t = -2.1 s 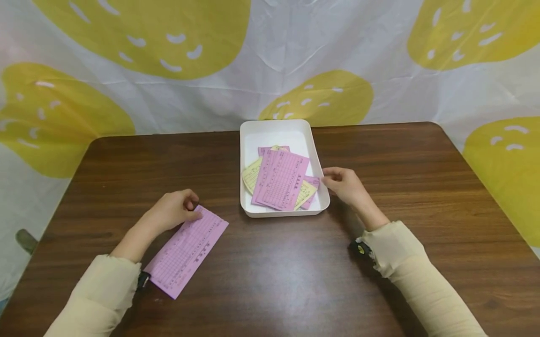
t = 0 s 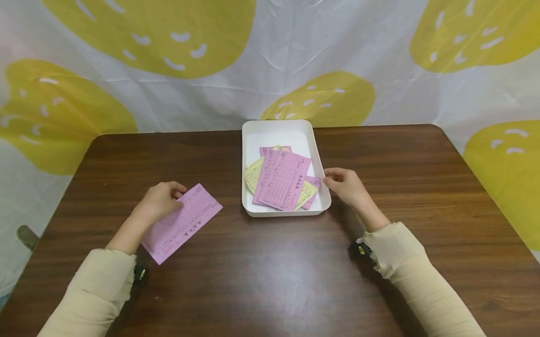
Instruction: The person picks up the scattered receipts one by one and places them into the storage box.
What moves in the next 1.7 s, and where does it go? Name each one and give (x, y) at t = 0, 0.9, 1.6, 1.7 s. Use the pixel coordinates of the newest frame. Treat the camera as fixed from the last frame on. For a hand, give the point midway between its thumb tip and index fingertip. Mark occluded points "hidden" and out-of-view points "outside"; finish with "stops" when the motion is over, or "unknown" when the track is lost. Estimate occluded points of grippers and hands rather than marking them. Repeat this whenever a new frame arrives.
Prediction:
pink paper receipt: (181, 222) (184, 194) (213, 174) (219, 174)
left hand: (193, 195) (188, 168) (206, 152) (210, 151)

